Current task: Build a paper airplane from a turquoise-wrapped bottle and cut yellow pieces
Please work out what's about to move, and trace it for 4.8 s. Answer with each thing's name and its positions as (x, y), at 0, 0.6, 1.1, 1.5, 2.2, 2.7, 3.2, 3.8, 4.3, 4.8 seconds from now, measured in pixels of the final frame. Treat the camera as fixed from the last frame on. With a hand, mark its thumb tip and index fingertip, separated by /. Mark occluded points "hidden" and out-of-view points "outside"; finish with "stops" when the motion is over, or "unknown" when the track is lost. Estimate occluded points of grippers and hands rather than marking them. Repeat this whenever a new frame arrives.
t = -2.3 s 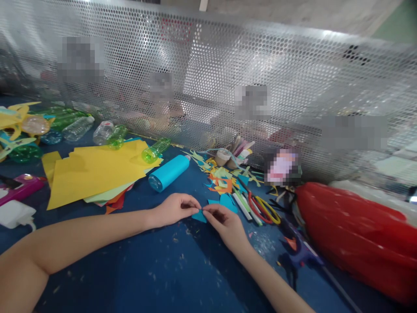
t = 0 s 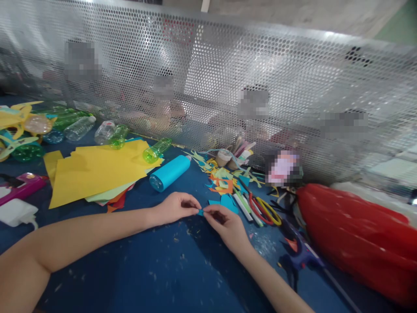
small rolled turquoise paper: (201, 212) (201, 212) (201, 212) (203, 214) (203, 208) (202, 205) (201, 201) (194, 191) stops
purple hot glue gun: (302, 252) (302, 252) (302, 252) (302, 252) (302, 252) hidden hidden (231, 190) (218, 209) (218, 209)
left hand: (199, 212)/(202, 210) (200, 213)/(202, 211) (199, 213)/(201, 211) (201, 217)/(202, 213) (201, 212)/(202, 207) (201, 210)/(200, 206) (201, 206)/(199, 202) (197, 194)/(192, 190) (196, 194)/(194, 190) (196, 195)/(196, 190)
right hand: (205, 214)/(204, 212) (204, 213)/(204, 212) (205, 213)/(204, 212) (205, 211)/(204, 211) (248, 214)/(253, 224) unknown

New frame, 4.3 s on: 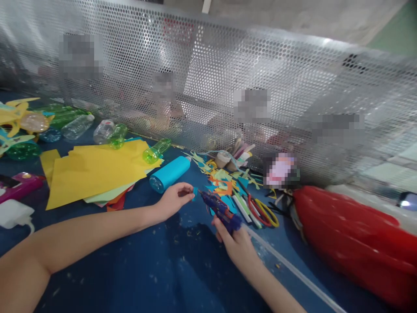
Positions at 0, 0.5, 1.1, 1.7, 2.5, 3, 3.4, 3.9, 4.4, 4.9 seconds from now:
purple hot glue gun: (222, 212) (221, 212) (222, 213) (221, 213) (222, 215) (221, 215) (219, 217) (221, 216) (268, 210) (300, 234)
right hand: (215, 220)/(213, 226) (215, 220)/(216, 231) (215, 218)/(218, 234) (214, 219)/(212, 226) (216, 218)/(212, 223) (214, 219)/(211, 225) (211, 221)/(211, 231) (213, 222)/(215, 234) (266, 206)/(254, 214) (308, 235)/(294, 238)

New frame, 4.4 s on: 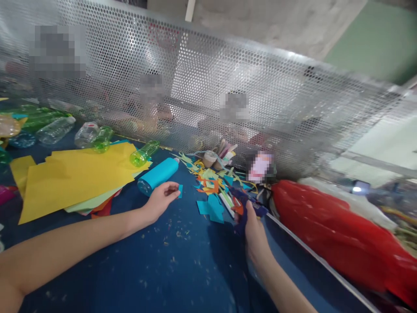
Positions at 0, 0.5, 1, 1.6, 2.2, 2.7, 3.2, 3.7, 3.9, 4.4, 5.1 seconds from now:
small rolled turquoise paper: (180, 189) (183, 191) (182, 190) (186, 197) (187, 200) (186, 198) (187, 199) stops
purple hot glue gun: (246, 204) (277, 225) (276, 238) stops
left hand: (182, 191)/(180, 187) (183, 193)/(182, 189) (183, 193)/(181, 189) (187, 198)/(185, 193) (188, 203)/(187, 198) (189, 201)/(187, 200) (187, 199)/(188, 197) (188, 201)/(187, 198) (188, 202)/(187, 200) (188, 203)/(188, 201) (186, 200)/(185, 200)
right hand: (247, 201)/(237, 210) (283, 224)/(272, 228) unknown

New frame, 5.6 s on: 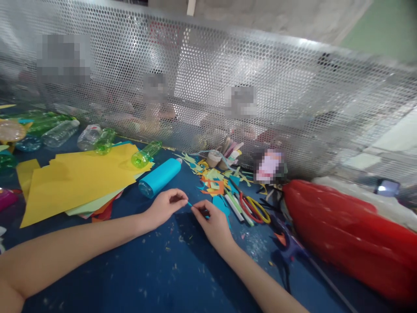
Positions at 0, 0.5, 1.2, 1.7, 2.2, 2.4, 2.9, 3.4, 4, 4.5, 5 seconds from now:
rounded turquoise paper cutout: (220, 204) (220, 204) (220, 204) (220, 204) (220, 204) (220, 204) (220, 204) (222, 216) (220, 221) (208, 216) (195, 224)
left hand: (188, 201)/(187, 200) (188, 203)/(189, 201) (188, 204)/(188, 204) (187, 205)/(188, 204) (189, 204)/(189, 203) (188, 205)/(190, 200) (189, 242)/(198, 235) (189, 247)/(195, 238) (214, 223)/(210, 217) (203, 199)/(197, 204) (189, 218)/(187, 203)
right hand: (193, 207)/(194, 211) (194, 207)/(194, 207) (194, 207)/(193, 209) (194, 208)/(192, 204) (195, 207)/(192, 204) (218, 197)/(217, 196) (225, 209)/(222, 205) (222, 210)/(218, 208) (229, 202)/(230, 204) (222, 206)/(223, 209) (214, 213)/(212, 216)

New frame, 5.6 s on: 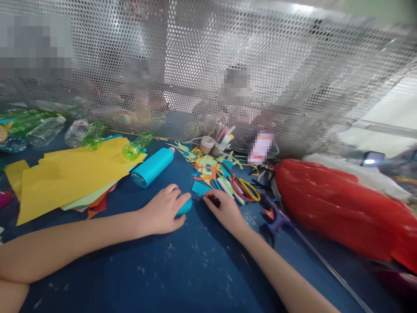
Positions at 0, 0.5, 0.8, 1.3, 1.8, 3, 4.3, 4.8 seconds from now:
purple hot glue gun: (276, 217) (276, 217) (276, 217) (275, 211) (283, 217) (207, 203) stops
rounded turquoise paper cutout: (184, 208) (188, 193) (187, 209) (187, 210) (187, 215) (188, 220) stops
left hand: (185, 216)/(192, 196) (182, 183)/(191, 196) (180, 203)/(193, 200) (180, 205)/(192, 205) (184, 214)/(193, 209) (203, 257)/(197, 221) stops
right hand: (205, 197)/(204, 200) (207, 197)/(207, 199) (208, 196)/(208, 197) (265, 213)/(279, 232) (282, 224)/(283, 223) (201, 205)/(210, 229) (203, 204)/(215, 226) (205, 204)/(217, 225)

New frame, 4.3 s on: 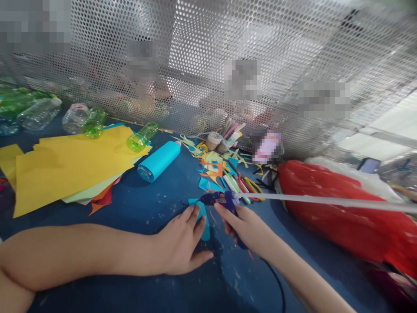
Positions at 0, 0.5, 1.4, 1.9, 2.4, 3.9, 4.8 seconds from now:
small rolled turquoise paper: (211, 199) (211, 199) (211, 199) (211, 199) (211, 199) (197, 203) (197, 204)
purple hot glue gun: (222, 203) (225, 203) (240, 203) (307, 238) (287, 226) (289, 231) (289, 231)
left hand: (212, 255)/(205, 217) (212, 255)/(205, 217) (212, 255)/(205, 218) (212, 255)/(206, 218) (212, 255)/(206, 218) (213, 259)/(206, 226) (213, 258)/(206, 226)
right hand: (214, 202)/(226, 226) (216, 203)/(227, 224) (232, 201)/(238, 224) (299, 222)/(293, 229) (275, 213)/(292, 235) (200, 202)/(197, 202) (199, 203)/(197, 204)

